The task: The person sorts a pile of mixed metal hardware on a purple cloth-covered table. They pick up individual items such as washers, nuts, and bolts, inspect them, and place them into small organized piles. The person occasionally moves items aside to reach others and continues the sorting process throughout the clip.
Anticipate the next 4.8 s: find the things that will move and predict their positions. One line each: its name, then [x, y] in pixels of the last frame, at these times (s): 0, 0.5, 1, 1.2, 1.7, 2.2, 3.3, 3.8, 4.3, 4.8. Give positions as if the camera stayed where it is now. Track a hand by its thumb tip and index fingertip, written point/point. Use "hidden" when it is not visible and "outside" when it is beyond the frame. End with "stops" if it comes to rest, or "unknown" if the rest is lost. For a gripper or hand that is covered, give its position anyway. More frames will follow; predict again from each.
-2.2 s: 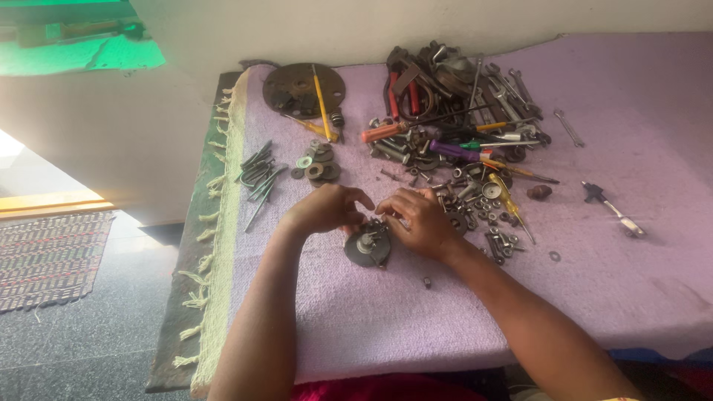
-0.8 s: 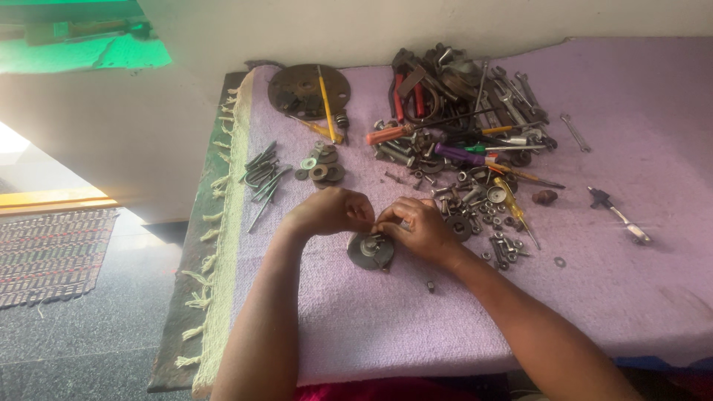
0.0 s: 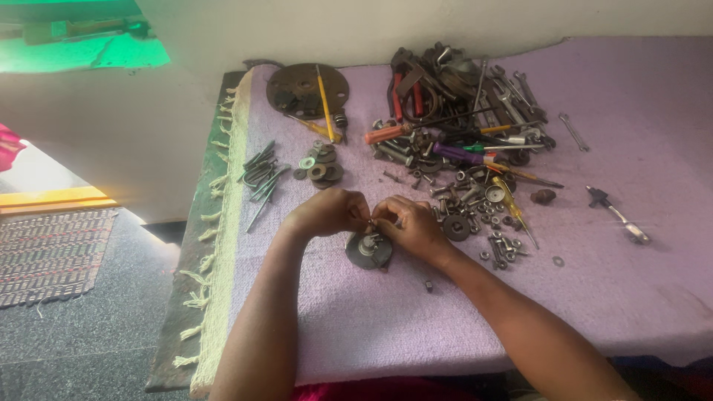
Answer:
left hand: [365, 228]/[364, 218] [358, 222]/[369, 212] [363, 229]/[365, 222] [364, 231]/[364, 223] [364, 230]/[365, 222] [358, 227]/[364, 222] [358, 225]/[362, 223] [357, 225]/[364, 222] [359, 227]/[363, 223] [344, 194]/[347, 194]
right hand: [376, 222]/[376, 215] [397, 228]/[390, 215] [391, 230]/[385, 224] [391, 229]/[386, 225] [378, 227]/[376, 217] [383, 223]/[380, 221] [386, 226]/[380, 221] [381, 226]/[379, 221] [385, 231]/[378, 223] [404, 214]/[398, 210]

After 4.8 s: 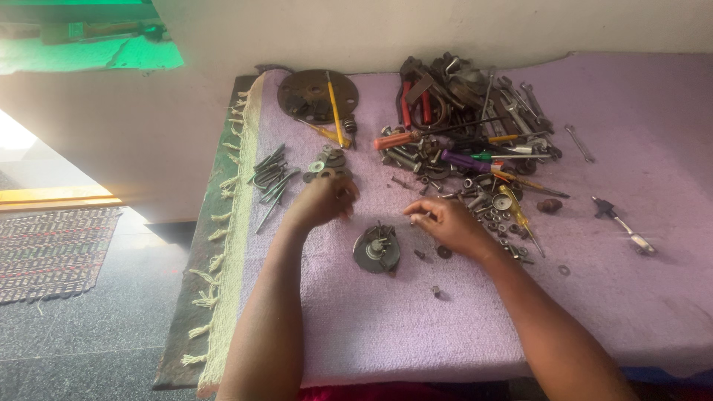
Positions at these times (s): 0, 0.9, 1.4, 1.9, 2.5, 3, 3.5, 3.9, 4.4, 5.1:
left hand: [351, 197]/[353, 197] [360, 195]/[357, 196] [358, 200]/[357, 198] [358, 201]/[358, 198] [358, 204]/[358, 198] [360, 204]/[358, 197] [360, 212]/[363, 197] [362, 227]/[370, 223] stops
right hand: [411, 218]/[405, 213] [413, 219]/[403, 210] [400, 224]/[394, 215] [394, 248]/[393, 238] [395, 242]/[393, 235] [400, 229]/[394, 231] [400, 235]/[400, 230] [395, 235]/[399, 235] [390, 234]/[394, 232] [381, 240]/[399, 239]

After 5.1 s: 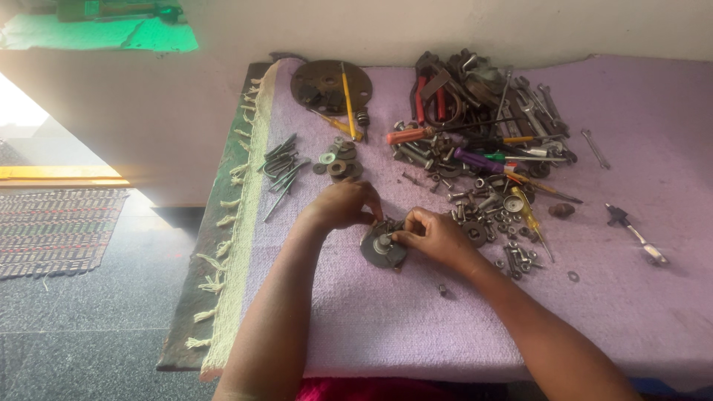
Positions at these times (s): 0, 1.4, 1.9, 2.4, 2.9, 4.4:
left hand: [376, 222]/[380, 218] [378, 222]/[382, 203] stops
right hand: [393, 237]/[411, 237] [452, 246]/[461, 242] [413, 242]/[408, 234] [413, 251]/[411, 243] [402, 251]/[401, 243] [419, 228]/[422, 223]

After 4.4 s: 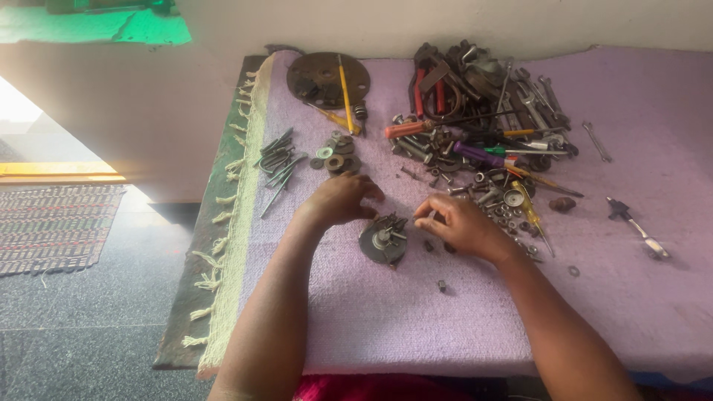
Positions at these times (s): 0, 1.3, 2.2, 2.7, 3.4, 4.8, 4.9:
right hand: [418, 224]/[421, 219] [401, 235]/[401, 225] [436, 234]/[439, 239] [487, 193]/[480, 194] [443, 203]/[443, 198] [379, 256]/[383, 253] [398, 233]/[399, 232]

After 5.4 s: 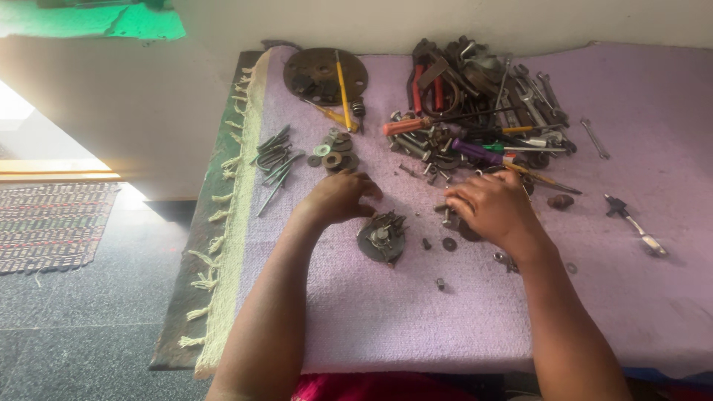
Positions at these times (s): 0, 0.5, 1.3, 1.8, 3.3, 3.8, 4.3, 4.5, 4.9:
right hand: [449, 203]/[449, 194] [538, 201]/[530, 205] [464, 190]/[453, 187] [440, 185]/[435, 177] [411, 216]/[412, 212] [389, 225]/[393, 216] [400, 216]/[404, 208] [461, 189]/[461, 185] [449, 224]/[444, 213]

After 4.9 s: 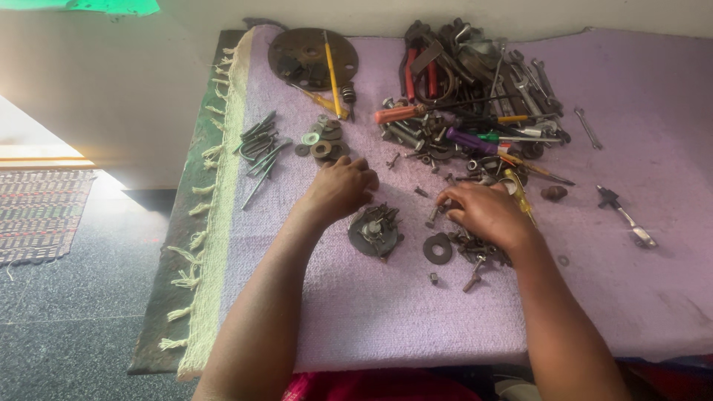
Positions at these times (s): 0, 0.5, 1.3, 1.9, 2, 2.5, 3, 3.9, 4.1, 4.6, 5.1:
small steel bolt: [441, 208] [390, 215] hidden hidden hidden hidden hidden hidden hidden hidden hidden
right hand: [446, 217]/[441, 206] [396, 222]/[393, 212] [384, 233]/[386, 222] [432, 183]/[425, 176] [421, 185]/[411, 179] [393, 170]/[395, 167] [408, 198]/[401, 185] [428, 195]/[421, 194] [425, 199]/[418, 194] [445, 201]/[445, 195] [460, 195]/[454, 185]

